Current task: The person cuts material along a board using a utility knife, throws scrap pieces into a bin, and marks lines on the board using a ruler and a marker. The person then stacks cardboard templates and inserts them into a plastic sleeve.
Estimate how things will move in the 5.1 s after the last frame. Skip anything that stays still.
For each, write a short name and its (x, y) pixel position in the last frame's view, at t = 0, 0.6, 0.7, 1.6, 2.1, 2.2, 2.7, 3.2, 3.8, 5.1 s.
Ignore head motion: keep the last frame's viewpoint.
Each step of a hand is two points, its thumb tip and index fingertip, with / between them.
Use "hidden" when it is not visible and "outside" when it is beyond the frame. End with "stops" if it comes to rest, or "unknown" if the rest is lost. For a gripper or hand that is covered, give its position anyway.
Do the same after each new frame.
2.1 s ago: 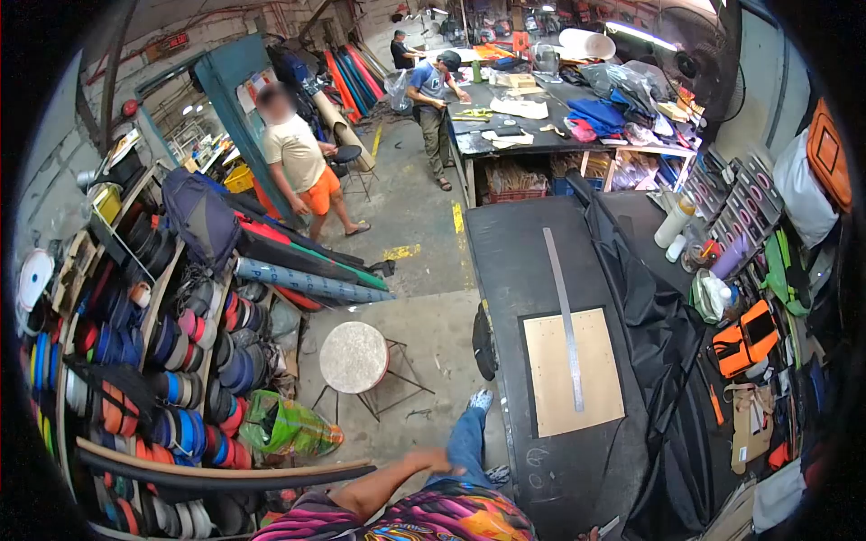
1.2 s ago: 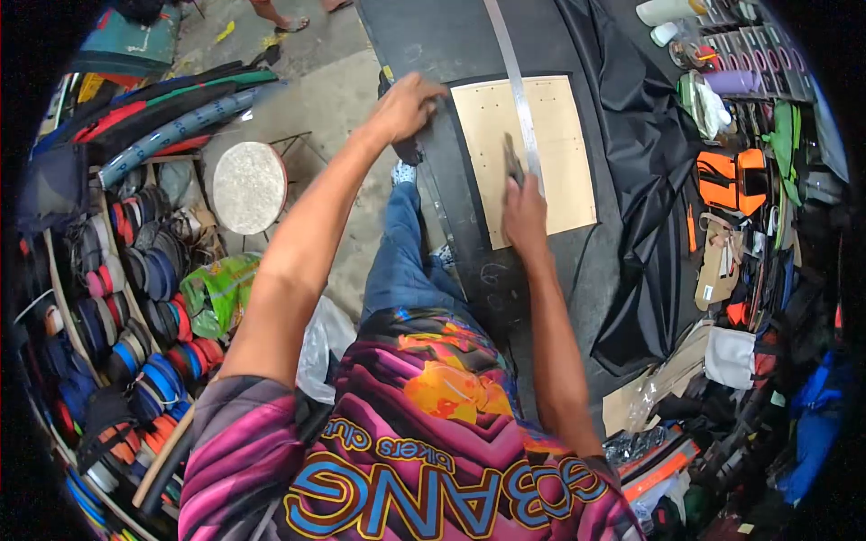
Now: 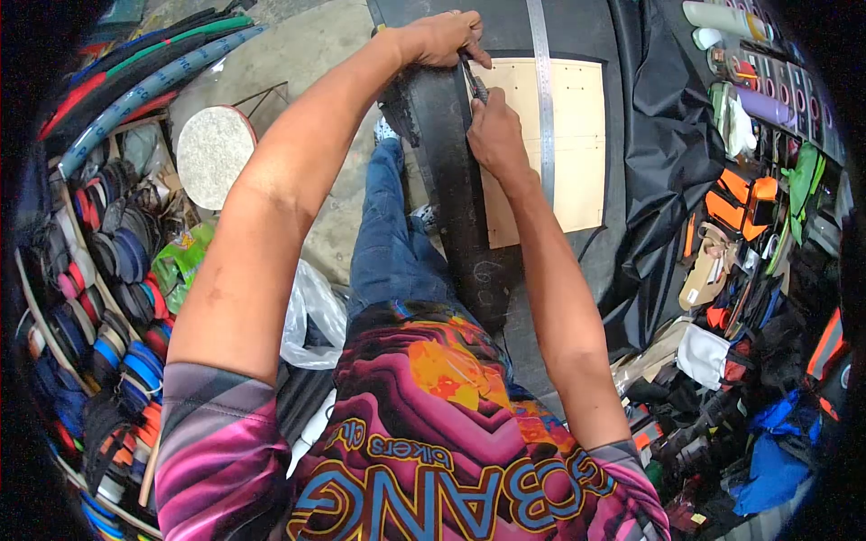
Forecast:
utility knife: (475, 85) (472, 95) (474, 99) (482, 163) (486, 193) (488, 199) (490, 218) (493, 230) (499, 258) (548, 318)
left hand: (456, 56)/(486, 63) (458, 58)/(483, 66) (460, 57)/(484, 65) (456, 56)/(484, 64) (456, 54)/(481, 64) (455, 54)/(479, 64) (494, 151)/(509, 146) (475, 187)/(497, 181) (474, 188)/(499, 181) (469, 252)/(492, 229)
right hand: (477, 100)/(487, 99) (472, 107)/(486, 110) (474, 114)/(487, 117) (483, 181)/(493, 183) (487, 212)/(497, 203) (489, 221)/(501, 208) (493, 236)/(499, 235) (496, 242)/(501, 242) (496, 265)/(505, 266) (530, 316)/(540, 323)

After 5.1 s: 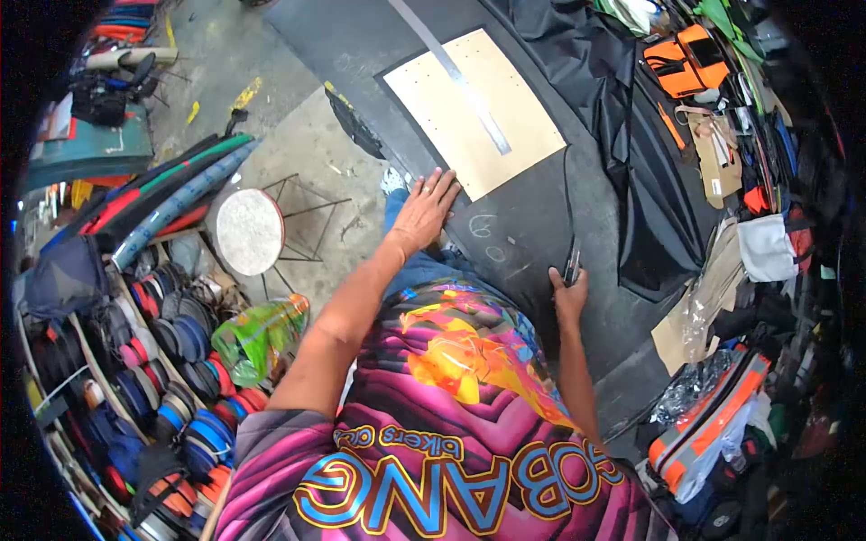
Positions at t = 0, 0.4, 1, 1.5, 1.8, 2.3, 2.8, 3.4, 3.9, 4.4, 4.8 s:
utility knife: (572, 264) (577, 260) (579, 258) (581, 259) (581, 258) (583, 258) (583, 258) (577, 252) stops
left hand: (451, 213)/(459, 184) (451, 214)/(457, 184) (452, 201)/(462, 177) (441, 195)/(458, 179) (440, 196)/(452, 179) (439, 201)/(450, 175) (441, 203)/(445, 175) (451, 213)/(454, 181) unknown

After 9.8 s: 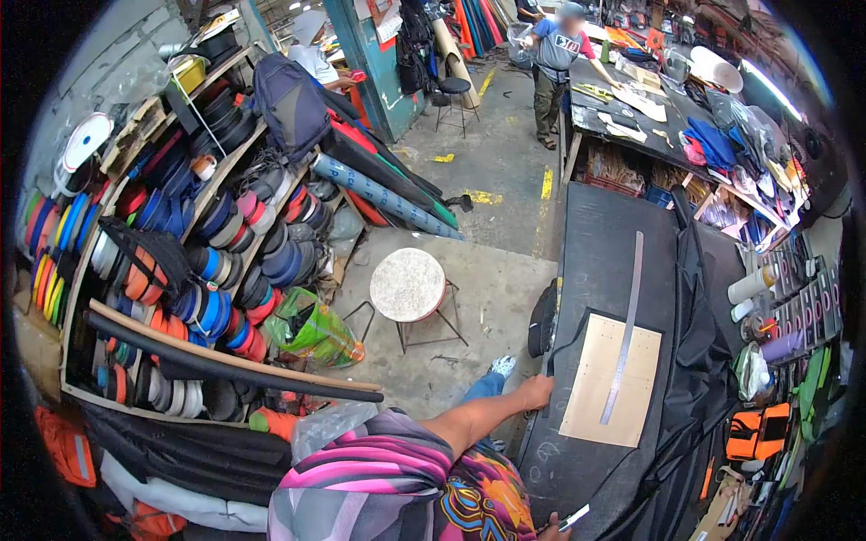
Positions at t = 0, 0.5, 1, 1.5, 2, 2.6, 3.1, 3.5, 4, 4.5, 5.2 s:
left hand: (546, 393)/(547, 387) (544, 394)/(547, 386) (545, 393)/(548, 387) (546, 394)/(547, 387) (546, 394)/(548, 385) (542, 396)/(541, 393) (542, 395)/(543, 388) (590, 385)/(588, 383) (626, 389)/(626, 385) (578, 397)/(579, 394) (629, 365)/(634, 359)

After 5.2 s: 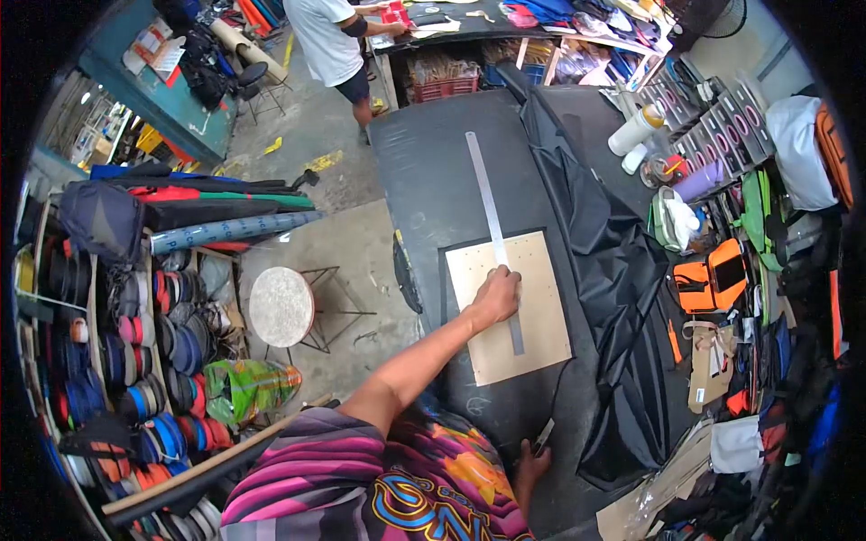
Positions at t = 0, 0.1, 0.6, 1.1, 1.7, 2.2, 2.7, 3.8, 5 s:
utility knife: (543, 437) (547, 431) (567, 303) (556, 247) (554, 249) (550, 246) (553, 257) (563, 303) (570, 335)
left hand: (514, 293)/(517, 283) (516, 288)/(519, 279) (529, 266)/(531, 255) (544, 263)/(539, 232) (542, 265)/(538, 230) (540, 264)/(536, 229) (544, 266)/(535, 229) (545, 270)/(537, 229) (567, 332)/(569, 310)
right hand: (523, 441)/(537, 444) (528, 434)/(543, 438) (564, 317)/(568, 317) (555, 257)/(561, 258) (554, 255)/(559, 258) (548, 259)/(557, 256) (552, 271)/(560, 267) (565, 314)/(572, 315) (574, 349)/(579, 348)

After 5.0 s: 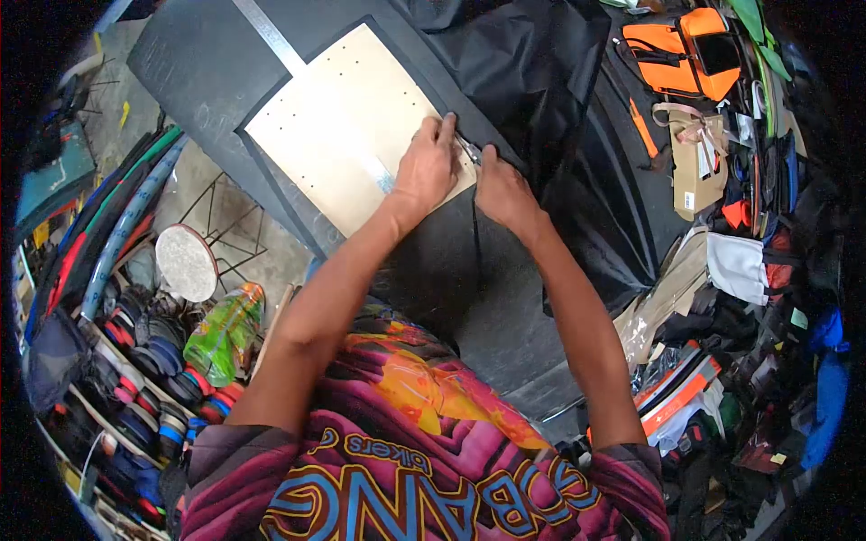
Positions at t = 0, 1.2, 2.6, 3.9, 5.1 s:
utility knife: (470, 150) (491, 184) (518, 207) (367, 130) (408, 181)
long steel ruler: (309, 81) (309, 81) (309, 81) (296, 47) (428, 225)
left hand: (455, 152)/(449, 118) (464, 166)/(444, 111) (469, 171)/(447, 113) (277, 131)/(286, 118) (275, 136)/(295, 112)
right hand: (480, 170)/(490, 164) (495, 200)/(506, 197) (514, 225)/(523, 225) (359, 148)/(381, 117) (388, 183)/(412, 192)

